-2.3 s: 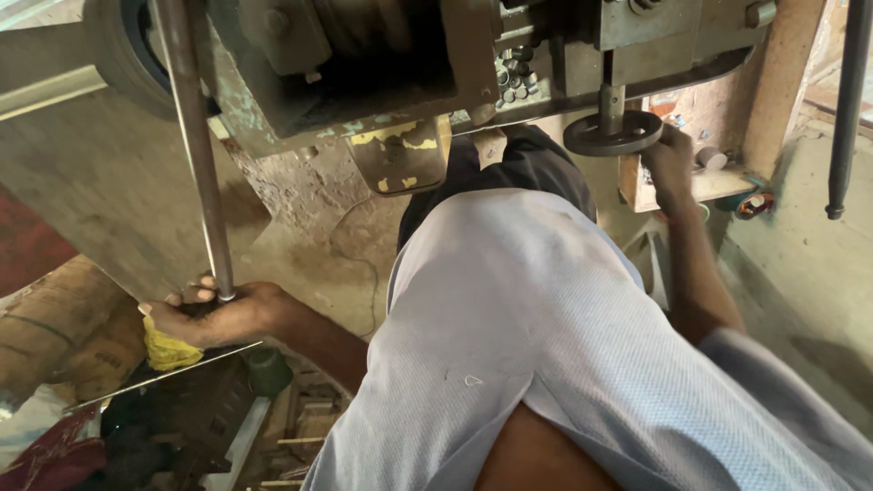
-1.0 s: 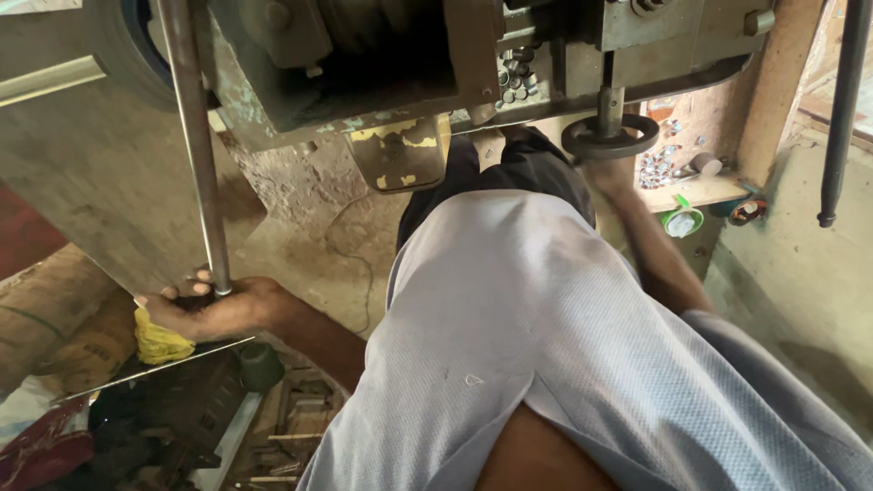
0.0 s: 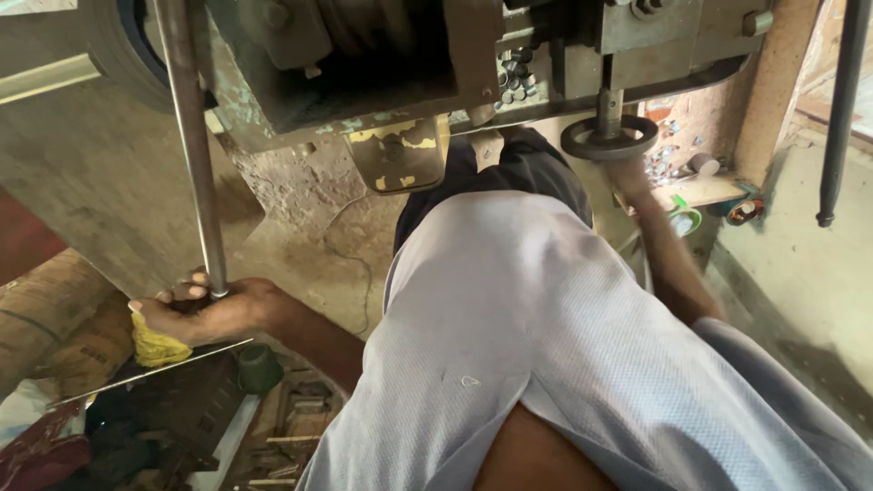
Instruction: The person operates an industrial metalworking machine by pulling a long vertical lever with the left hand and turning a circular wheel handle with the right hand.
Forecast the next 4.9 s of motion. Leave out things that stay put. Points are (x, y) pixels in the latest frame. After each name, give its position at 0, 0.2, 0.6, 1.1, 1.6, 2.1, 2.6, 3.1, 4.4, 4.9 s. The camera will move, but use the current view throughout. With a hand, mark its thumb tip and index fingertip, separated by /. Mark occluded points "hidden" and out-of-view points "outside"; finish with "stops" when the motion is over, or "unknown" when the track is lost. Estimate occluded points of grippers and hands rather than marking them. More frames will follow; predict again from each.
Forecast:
right hand: (603, 135)/(598, 141) (601, 141)/(585, 166) (684, 121)/(626, 145) (579, 157)/(571, 169) (576, 157)/(567, 162) (607, 152)/(585, 155) (662, 136)/(620, 139) (697, 120)/(637, 142) (614, 154)/(602, 151) (672, 133)/(627, 134)

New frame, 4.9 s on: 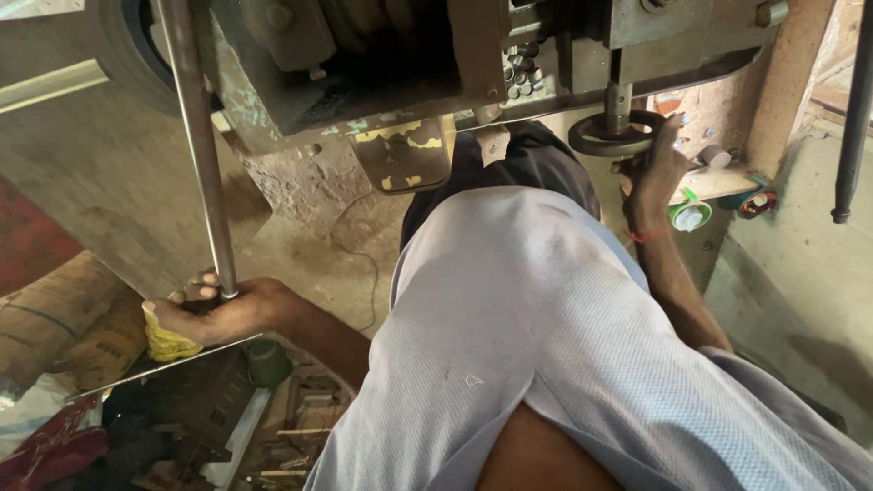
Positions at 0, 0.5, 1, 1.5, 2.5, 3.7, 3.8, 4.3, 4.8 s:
left hand: (158, 313)/(170, 296) (161, 317)/(168, 296) (162, 316)/(163, 292) (189, 304)/(167, 299) (154, 314)/(164, 297) (196, 308)/(162, 302) (192, 287)/(158, 299) (148, 313)/(161, 295) (152, 314)/(162, 296)
right hand: (677, 129)/(631, 130) (706, 117)/(642, 137) (638, 143)/(627, 143) (588, 142)/(578, 137) (694, 117)/(631, 130) (605, 136)/(602, 135) (598, 143)/(597, 142) (592, 151)/(586, 142) (696, 116)/(634, 130)

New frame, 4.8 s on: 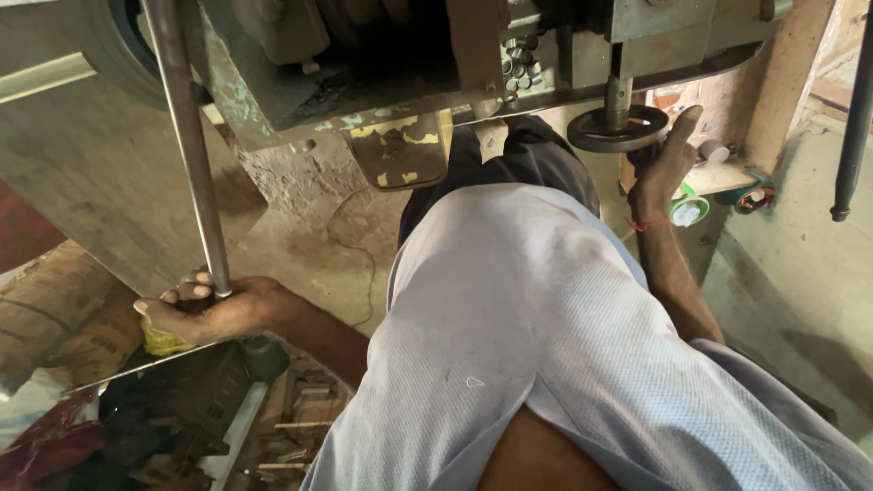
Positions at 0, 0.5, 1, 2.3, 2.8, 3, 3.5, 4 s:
left hand: (146, 313)/(157, 294) (158, 316)/(156, 291) (160, 321)/(147, 297) (147, 315)/(144, 296) (149, 314)/(162, 298) (152, 311)/(156, 291) (203, 297)/(173, 301) (142, 313)/(157, 297)
right hand: (697, 114)/(634, 127) (595, 149)/(606, 128) (583, 160)/(582, 165) (694, 117)/(629, 128) (575, 150)/(579, 144) (623, 135)/(614, 135) (599, 131)/(597, 133) (585, 147)/(590, 139)

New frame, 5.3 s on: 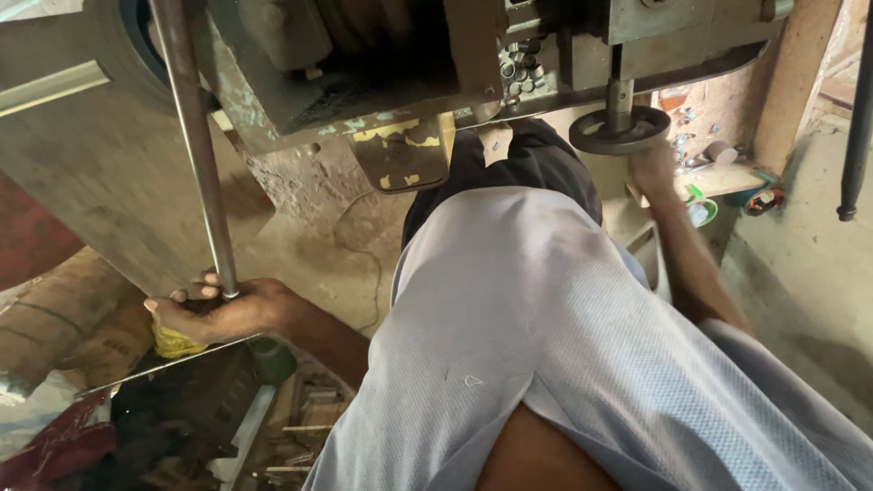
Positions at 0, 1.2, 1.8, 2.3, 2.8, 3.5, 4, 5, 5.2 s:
long steel lever: (198, 142) (199, 146) (198, 147) (198, 150) (218, 151) (197, 146) (200, 144) (190, 141) (198, 137)
dark metal handwheel: (619, 130) (616, 130) (617, 129) (619, 126) (619, 126) (617, 131) (615, 128) (605, 118) (607, 120)
left hand: (154, 310)/(170, 297) (155, 315)/(173, 300) (156, 315)/(174, 298) (159, 314)/(153, 294) (187, 311)/(177, 291) (158, 318)/(157, 295) (158, 315)/(172, 296) (175, 317)/(184, 307) (189, 319)/(173, 305)
right hand: (625, 136)/(623, 140) (619, 131)/(596, 162) (709, 107)/(641, 118) (613, 134)/(624, 116) (609, 128)/(603, 123) (599, 147)/(590, 162) (691, 112)/(635, 120) (567, 146)/(573, 148) (573, 130)/(572, 122)

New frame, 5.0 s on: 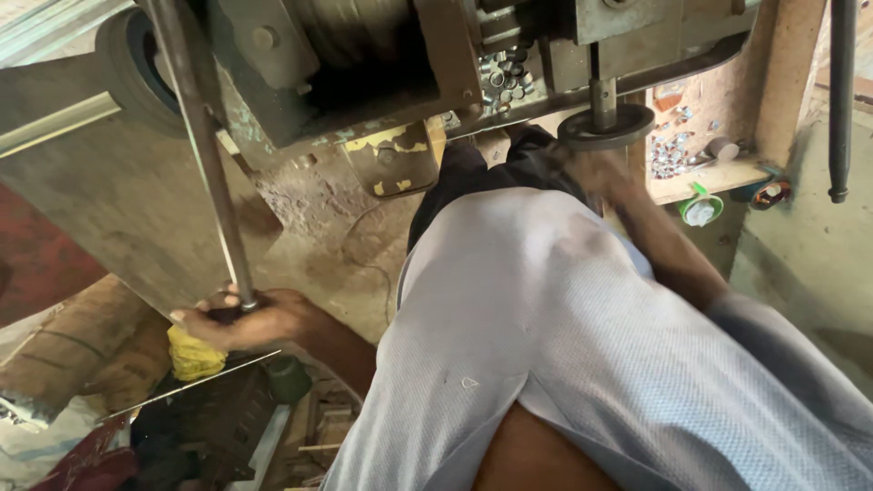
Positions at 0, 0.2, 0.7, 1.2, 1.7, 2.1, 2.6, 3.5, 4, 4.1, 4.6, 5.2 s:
left hand: (187, 322)/(195, 312) (200, 322)/(185, 309) (157, 316)/(170, 302) (157, 316)/(169, 300) (161, 315)/(184, 305) (160, 315)/(175, 301) (168, 319)/(180, 301) (160, 318)/(174, 302) (168, 323)/(190, 303) (166, 322)/(189, 306) (216, 288)/(186, 303) (160, 319)/(181, 303)
right hand: (569, 155)/(575, 157) (575, 138)/(574, 131) (586, 154)/(591, 137) (682, 125)/(624, 135) (600, 149)/(592, 169) (614, 166)/(604, 175) (575, 167)/(580, 169) (684, 122)/(631, 141) (597, 151)/(596, 176) (570, 160)/(572, 164) (601, 156)/(589, 166) (609, 149)/(613, 132)

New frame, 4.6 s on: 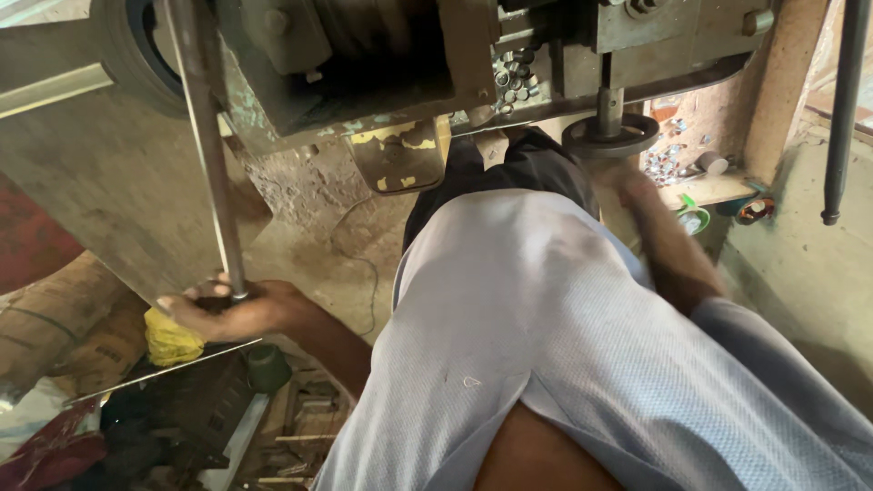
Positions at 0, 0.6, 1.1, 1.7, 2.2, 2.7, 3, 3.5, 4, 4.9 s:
left hand: (213, 287)/(182, 303) (156, 319)/(177, 303) (158, 321)/(168, 300) (163, 320)/(177, 303) (169, 318)/(175, 302) (153, 320)/(176, 310) (155, 317)/(165, 301) (159, 320)/(151, 300) (152, 321)/(175, 309) (155, 321)/(177, 311)
right hand: (601, 157)/(588, 166) (608, 150)/(613, 132) (688, 124)/(629, 133) (589, 152)/(579, 161) (574, 177)/(568, 180) (595, 166)/(584, 187) (583, 152)/(575, 168) (683, 119)/(622, 139) (576, 154)/(585, 145) (573, 168)/(566, 174)

